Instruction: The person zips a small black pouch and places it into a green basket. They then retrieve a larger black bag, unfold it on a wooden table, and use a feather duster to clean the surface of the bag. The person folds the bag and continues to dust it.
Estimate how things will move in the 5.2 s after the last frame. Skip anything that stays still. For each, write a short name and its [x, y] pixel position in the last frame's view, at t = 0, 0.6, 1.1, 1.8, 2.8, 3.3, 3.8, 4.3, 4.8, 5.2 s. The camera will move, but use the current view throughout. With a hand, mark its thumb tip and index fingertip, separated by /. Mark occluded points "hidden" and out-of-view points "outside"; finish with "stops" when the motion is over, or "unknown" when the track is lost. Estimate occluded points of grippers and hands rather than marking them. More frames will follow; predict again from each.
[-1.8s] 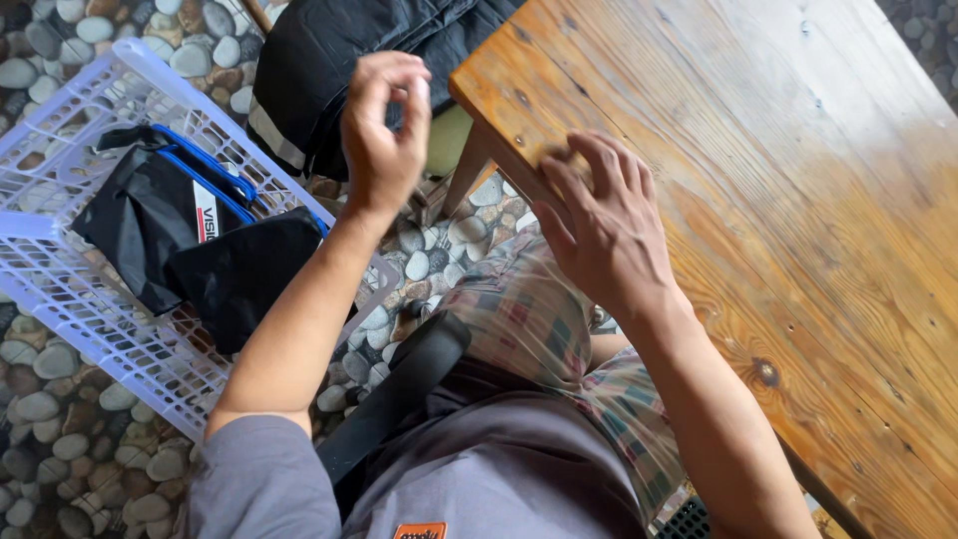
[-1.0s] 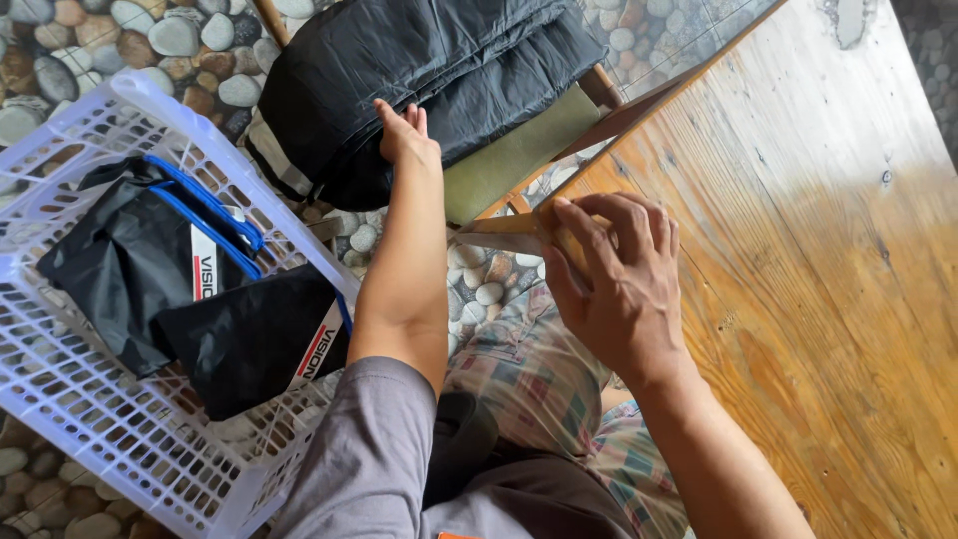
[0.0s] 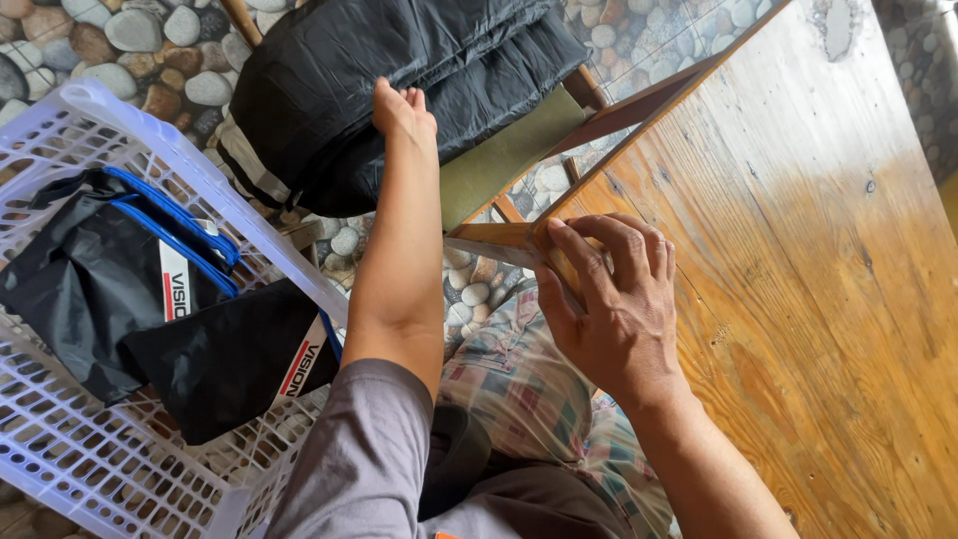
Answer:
long folded black bag with silver stripe and blue patch: [382, 51] [413, 15] [422, 58] [435, 83] [494, 135] [548, 363] outside [918, 415] stops
left hand: [376, 82]/[396, 92] [350, 40]/[358, 30] [377, 101]/[384, 92] [369, 118]/[339, 98] [378, 111]/[401, 104] unknown
right hand: [543, 262]/[551, 230] [545, 260]/[560, 217] [480, 381]/[475, 340] [431, 238]/[439, 223] [496, 186]/[476, 203] [514, 244]/[506, 208] outside outside outside outside

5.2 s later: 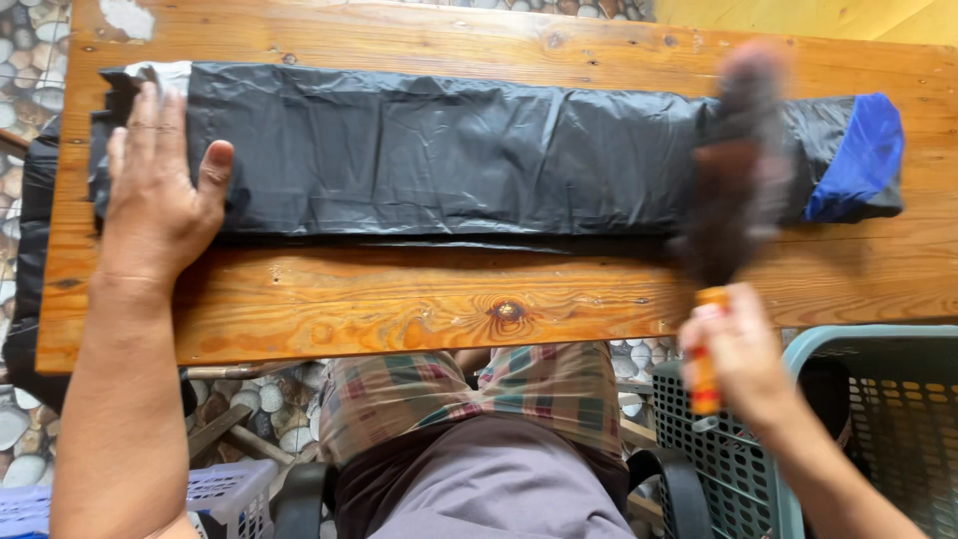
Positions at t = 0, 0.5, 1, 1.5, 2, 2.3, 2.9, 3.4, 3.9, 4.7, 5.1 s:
long folded black bag with silver stripe and blue patch: [486, 159] [486, 159] [486, 159] [486, 159] [486, 159] [486, 159] [486, 159] [486, 159] [486, 159] [489, 173] [517, 176]
feather duster with orange handle: [729, 210] [292, 284] [897, 232] [851, 209] [615, 244] [436, 282] [922, 159] [950, 165] outside stops
left hand: [228, 149]/[174, 88] [200, 148]/[170, 75] [244, 164]/[184, 104] [284, 191]/[250, 126] [246, 176]/[216, 95] [237, 178]/[192, 79] [272, 182]/[232, 121] [287, 248]/[279, 178] [273, 238]/[305, 192] [254, 210]/[284, 207] [218, 160]/[226, 142]
right hand: [704, 311]/[709, 317] [430, 372]/[406, 310] [839, 319]/[862, 283] [816, 310]/[818, 272] [586, 338]/[570, 277] [468, 364]/[447, 302] [900, 235]/[913, 208] [919, 228]/outside [722, 256]/[700, 203] [745, 209]/[717, 205] [835, 148]/[822, 133]

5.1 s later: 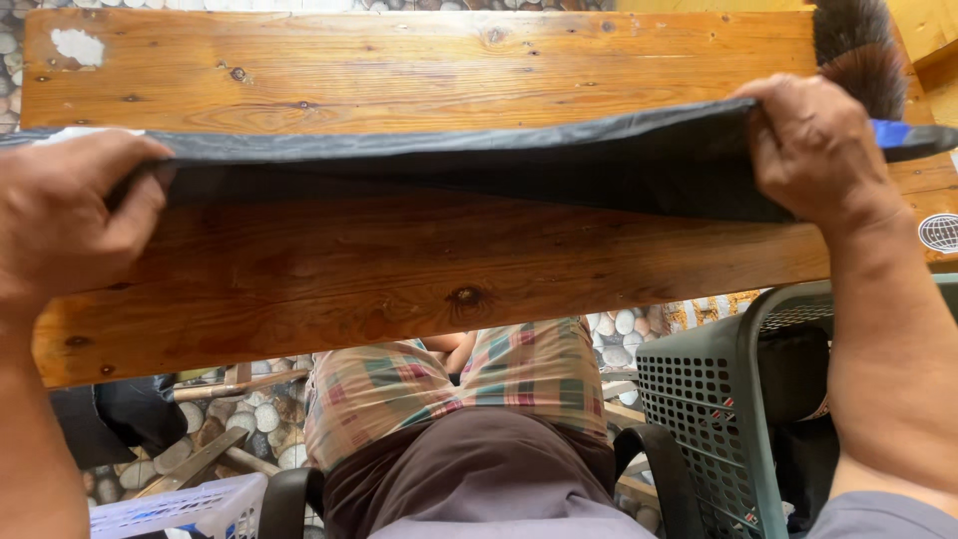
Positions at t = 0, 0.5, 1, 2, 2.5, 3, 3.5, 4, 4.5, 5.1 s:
long folded black bag with silver stripe and blue patch: [442, 159] [440, 134] [445, 126] [433, 129] [425, 147] stops
feather duster with orange handle: [868, 82] [868, 82] [868, 82] [868, 82] [852, 99] [793, 203] [291, 230] [590, 165] [526, 209] [353, 229]
left hand: [162, 172]/[169, 155] [244, 55]/[216, 36] [248, 107]/[213, 70] [211, 72]/[187, 73] [179, 108]/[146, 86] [71, 118]/[54, 113] [118, 129]/[108, 95] [237, 174]/[200, 124] [169, 138]/[154, 115] [180, 148]/[157, 92]
right hand: [753, 110]/[740, 97] [703, 8]/[704, 7] [788, 75]/[803, 34] [776, 113]/[801, 95] [890, 160]/[900, 155] [836, 156]/[830, 193] [421, 334]/[405, 268] [659, 274]/[659, 221] [599, 308]/[595, 252] [416, 339]/[395, 277]

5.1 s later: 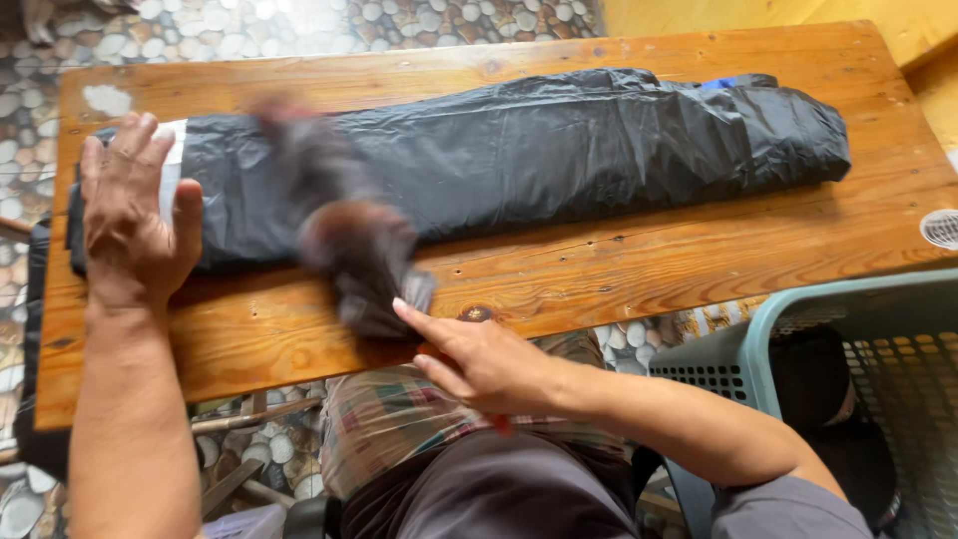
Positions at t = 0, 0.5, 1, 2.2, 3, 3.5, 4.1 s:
long folded black bag with silver stripe and blue patch: [449, 165] [449, 165] [449, 165] [453, 161] [452, 166] [463, 198] [460, 169]
feather duster with orange handle: [362, 255] [857, 125] [871, 123] stops
left hand: [196, 187]/[173, 135] [234, 198]/[206, 166] [384, 163]/[358, 102] [246, 158]/[218, 126] [317, 153]/[294, 103] [309, 172]/[295, 139] [340, 255]/[323, 218]
right hand: [427, 359]/[404, 299] [848, 205]/[861, 170] [671, 127]/[682, 82] [738, 117]/[745, 94] [647, 120]/[641, 58] [663, 134]/[671, 97] [755, 197]/[729, 169]

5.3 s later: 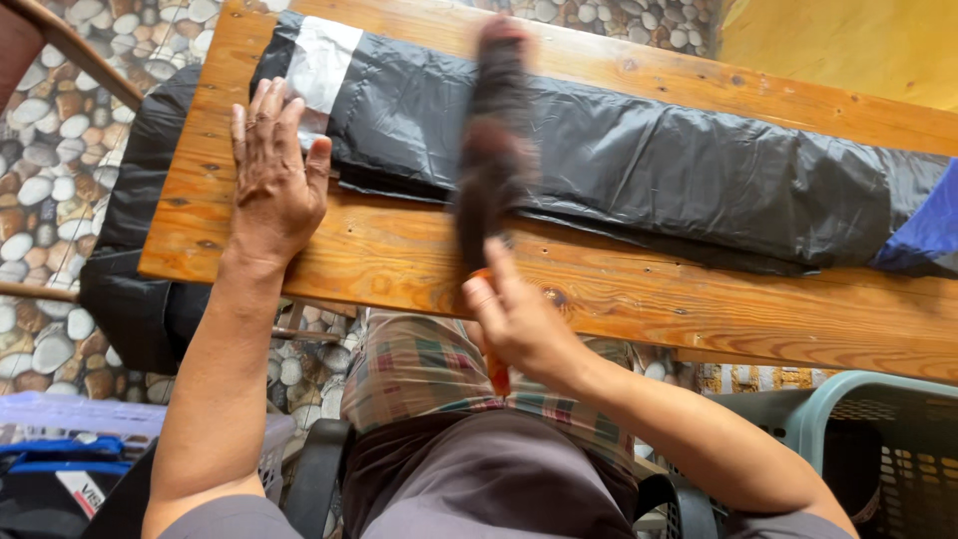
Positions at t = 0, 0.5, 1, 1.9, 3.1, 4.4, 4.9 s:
long folded black bag with silver stripe and blue patch: [599, 157] [599, 157] [599, 157] [599, 157] [596, 143] [572, 163] [582, 164]
feather duster with orange handle: [491, 187] [485, 196] outside outside stops
left hand: [326, 145]/[306, 107] [362, 178]/[342, 123] [380, 206]/[358, 129] [378, 165]/[397, 147] [363, 116]/[378, 108] [501, 107]/[491, 86] [603, 130]/[595, 107]
right hand: [469, 301]/[463, 252] [552, 321]/[542, 258] [954, 286]/outside [703, 283]/[732, 209] [811, 209]/[804, 184] [793, 160]/[800, 146] [787, 153]/[806, 151]

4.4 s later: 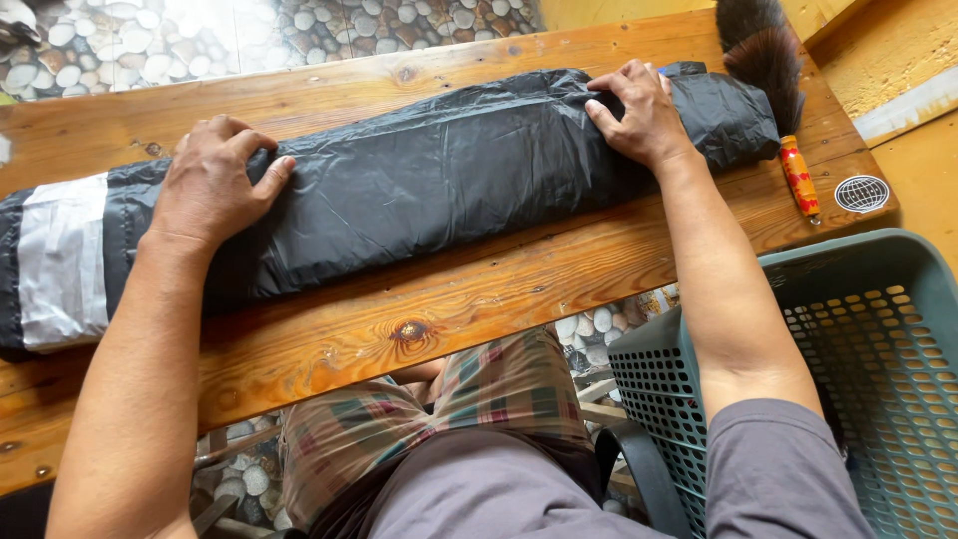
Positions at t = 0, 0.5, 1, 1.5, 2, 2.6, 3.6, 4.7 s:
long folded black bag with silver stripe and blue patch: [389, 187] [400, 185] [398, 191] [386, 187] [381, 188] [372, 196] [373, 193] [389, 205]
left hand: [289, 164]/[273, 146] [402, 146]/[387, 127] [402, 140]/[389, 119] [422, 197]/[419, 213] [437, 231]/[434, 230] [420, 223]/[427, 148] [410, 216]/[419, 229] [426, 245]/[423, 220]
right hand: [589, 105]/[591, 89] [578, 102]/[593, 94] [575, 109]/[575, 88] [615, 129]/[629, 150] [526, 148]/[519, 107] [503, 202]/[489, 201] [549, 93]/[546, 70] [590, 200]/[563, 188]

